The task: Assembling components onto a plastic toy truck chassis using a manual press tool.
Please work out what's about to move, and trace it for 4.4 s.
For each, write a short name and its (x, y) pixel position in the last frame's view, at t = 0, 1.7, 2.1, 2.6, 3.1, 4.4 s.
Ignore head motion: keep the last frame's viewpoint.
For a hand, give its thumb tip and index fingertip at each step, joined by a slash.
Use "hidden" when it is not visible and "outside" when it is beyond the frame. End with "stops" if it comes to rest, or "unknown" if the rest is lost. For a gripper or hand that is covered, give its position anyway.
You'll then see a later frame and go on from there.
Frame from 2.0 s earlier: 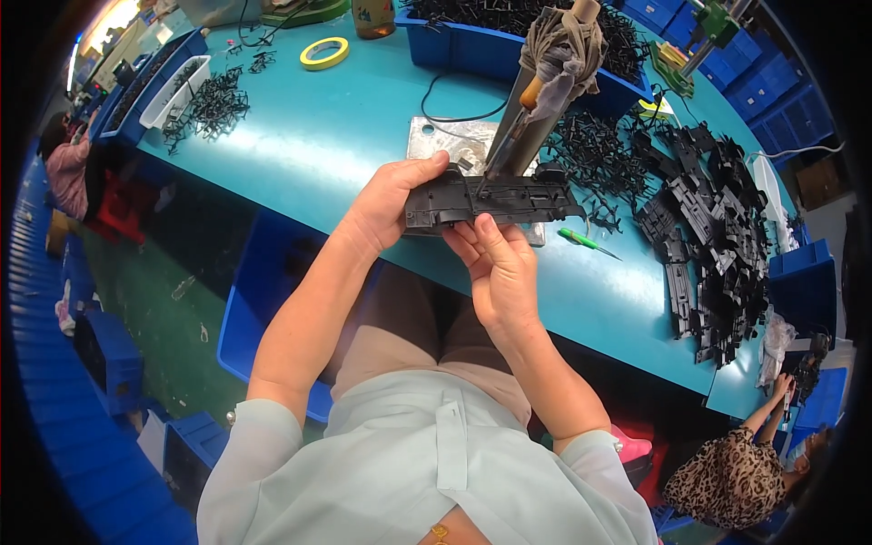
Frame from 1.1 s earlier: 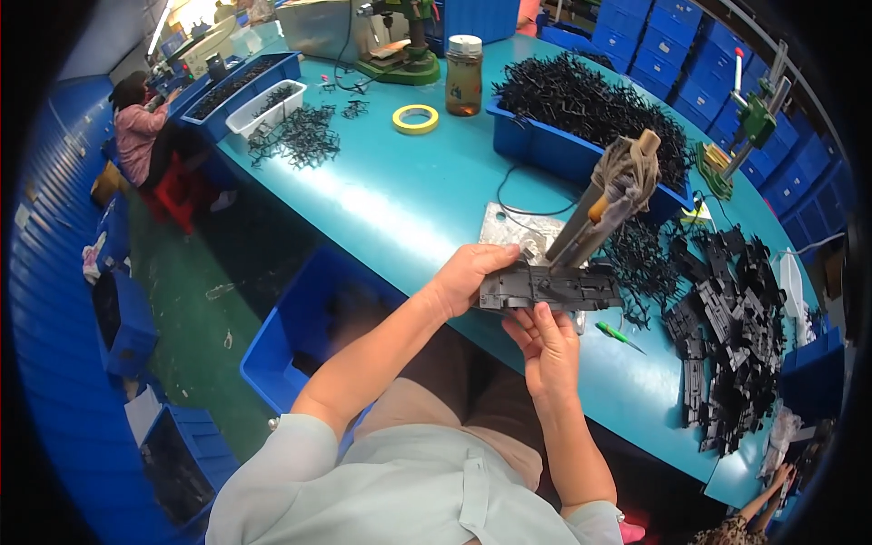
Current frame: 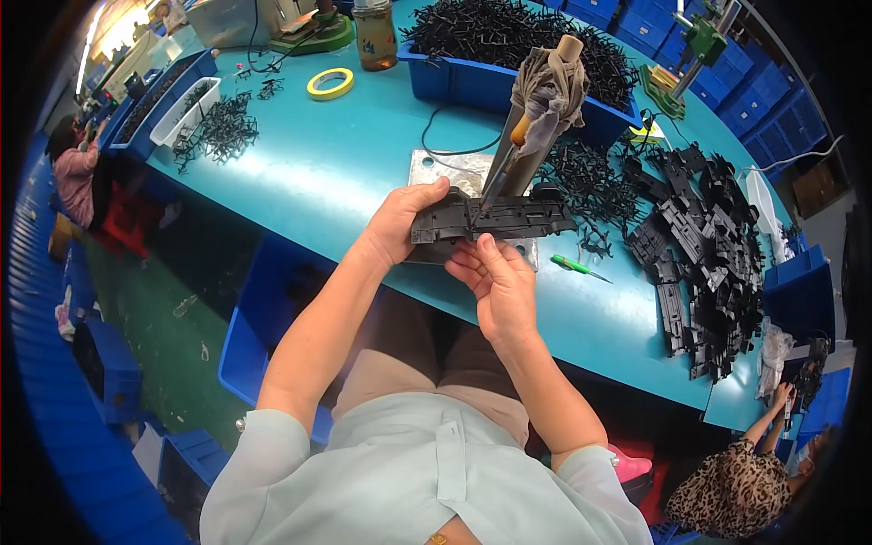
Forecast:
black plastic truck chassis: (492, 218) (492, 216) (491, 219) (491, 218) (492, 219) (445, 364)
left hand: (440, 177)/(459, 195) (446, 179)/(458, 198) (447, 180)/(458, 199) (448, 179)/(458, 198) (447, 180)/(458, 199) (436, 316)/(444, 292)

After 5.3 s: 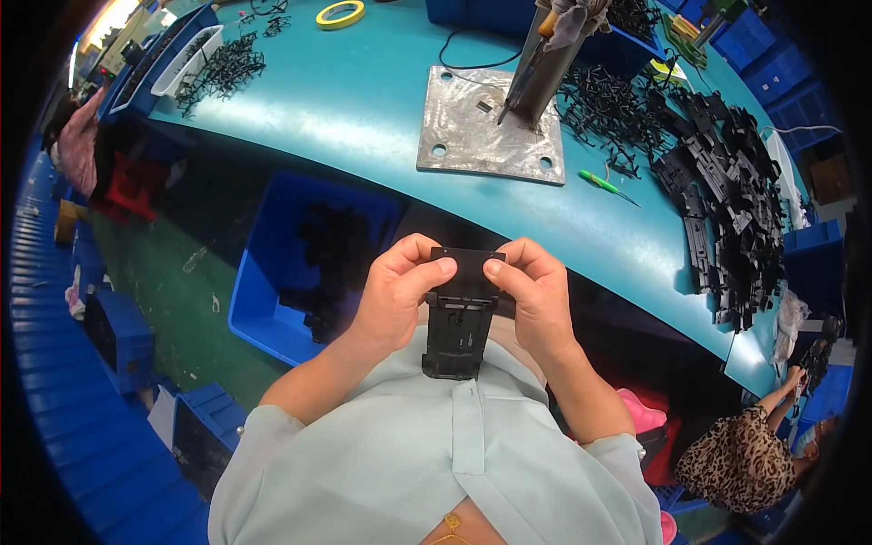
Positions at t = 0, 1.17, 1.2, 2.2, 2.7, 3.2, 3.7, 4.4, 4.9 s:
black plastic truck chassis: (461, 312) (470, 310) (471, 311) (470, 312) (468, 313) (469, 311) (468, 291) (481, 281) (490, 279)
left hand: (447, 263)/(445, 264) (465, 260)/(482, 258) (466, 262)/(483, 259) (444, 288)/(450, 271) (449, 279)/(443, 272) (449, 268)/(446, 245) (449, 246)/(453, 241) (467, 248)/(484, 223) (466, 226)/(477, 218)
right hand: (491, 262)/(495, 270) (507, 273)/(510, 255) (508, 274)/(510, 258) (492, 282)/(497, 275) (489, 280)/(495, 273) (491, 281)/(497, 275) (495, 261)/(510, 246) (476, 272)/(496, 229) (524, 230)/(498, 223)

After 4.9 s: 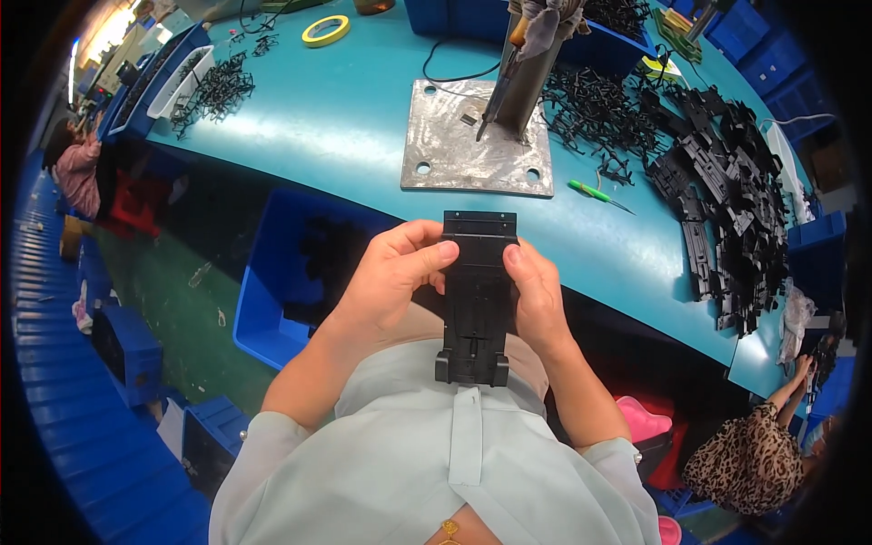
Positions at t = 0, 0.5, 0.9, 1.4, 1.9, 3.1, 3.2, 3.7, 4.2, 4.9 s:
black plastic truck chassis: (477, 298) (478, 281) (473, 254) (471, 235) (468, 233) (473, 233) (473, 233) (473, 235) (473, 233) (458, 231)
left hand: (450, 246)/(462, 237) (450, 212)/(462, 217) (458, 164)/(472, 176) (454, 138)/(477, 152) (453, 134)/(475, 149) (456, 129)/(475, 144) (457, 128)/(476, 144) (459, 134)/(477, 149) (461, 131)/(476, 144) (421, 137)/(442, 147)
right hand: (510, 248)/(484, 241) (518, 226)/(508, 220) (528, 193)/(515, 196) (530, 170)/(513, 175) (531, 164)/(514, 173) (537, 157)/(518, 174) (537, 157)/(517, 174) (536, 162)/(515, 178) (538, 158)/(517, 173) (509, 150)/(484, 164)

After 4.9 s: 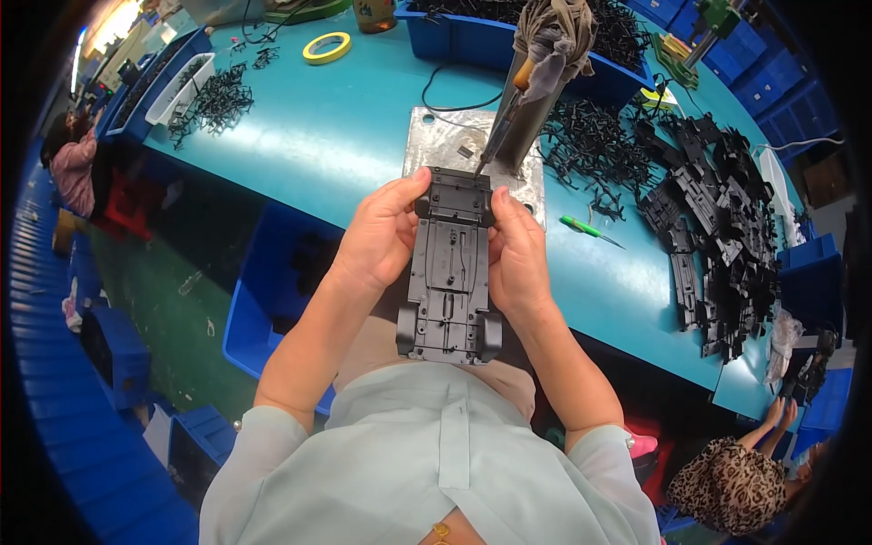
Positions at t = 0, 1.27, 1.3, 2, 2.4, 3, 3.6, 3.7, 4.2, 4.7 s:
black plastic truck chassis: (451, 264) (450, 259) (450, 258) (448, 261) (447, 258) (447, 260) (429, 300) (422, 311) (407, 337) (418, 330)
left hand: (418, 170)/(438, 179) (413, 159)/(436, 169) (413, 159)/(436, 169) (412, 162)/(434, 171) (413, 159)/(436, 169) (419, 164)/(440, 174) (423, 232)/(427, 235) (426, 238)/(430, 243) (429, 248)/(429, 257) (410, 252)/(410, 262)
right hand: (504, 187)/(478, 199) (504, 179)/(481, 197) (504, 179)/(481, 197) (502, 182)/(477, 198) (503, 181)/(477, 196) (502, 184)/(478, 198) (477, 243)/(469, 238) (475, 250)/(466, 244) (471, 256)/(467, 257) (450, 260)/(449, 266)

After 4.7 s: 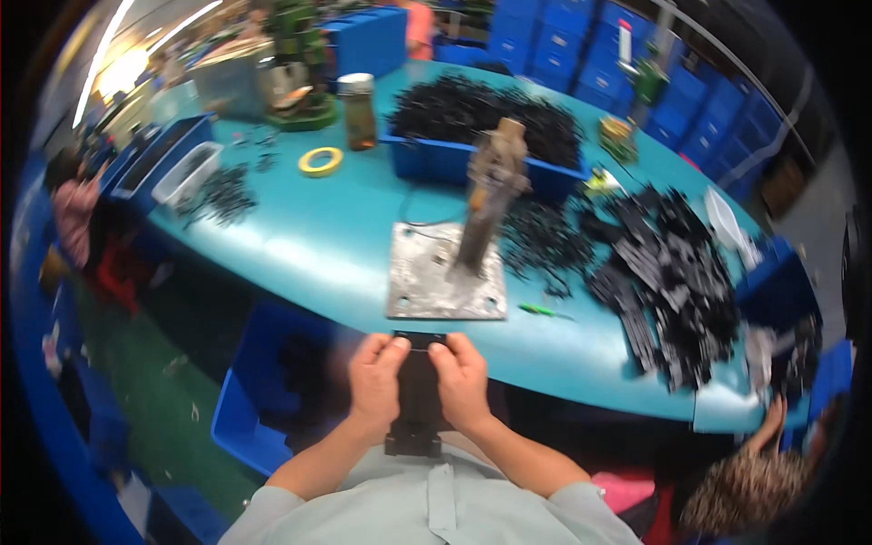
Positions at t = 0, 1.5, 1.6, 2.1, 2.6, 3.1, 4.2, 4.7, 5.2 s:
black plastic truck chassis: (417, 392) (311, 245) stops
black plastic truck chassis: hidden (654, 278) (639, 286) (513, 381) (465, 383) (464, 381) (472, 369) (473, 373) (457, 378)
small black plastic component: hidden hidden hidden (562, 294) (558, 293) (584, 289) (477, 402) (461, 407) (444, 418)
left hand: (403, 342)/(404, 350) (329, 261)/(329, 250) (376, 309)/(380, 302) (461, 407)/(479, 381) (435, 407)/(442, 391) (436, 403)/(443, 388) (447, 390)/(456, 383) (447, 395)/(454, 390) (439, 405)/(440, 400)
right hand: (436, 347)/(435, 352) (702, 278)/(691, 276) (693, 284)/(681, 283) (567, 342)/(555, 353) (567, 303)/(571, 292) (598, 281)/(594, 292) (499, 412)/(490, 400) (478, 415)/(471, 405) (464, 428)/(454, 416)

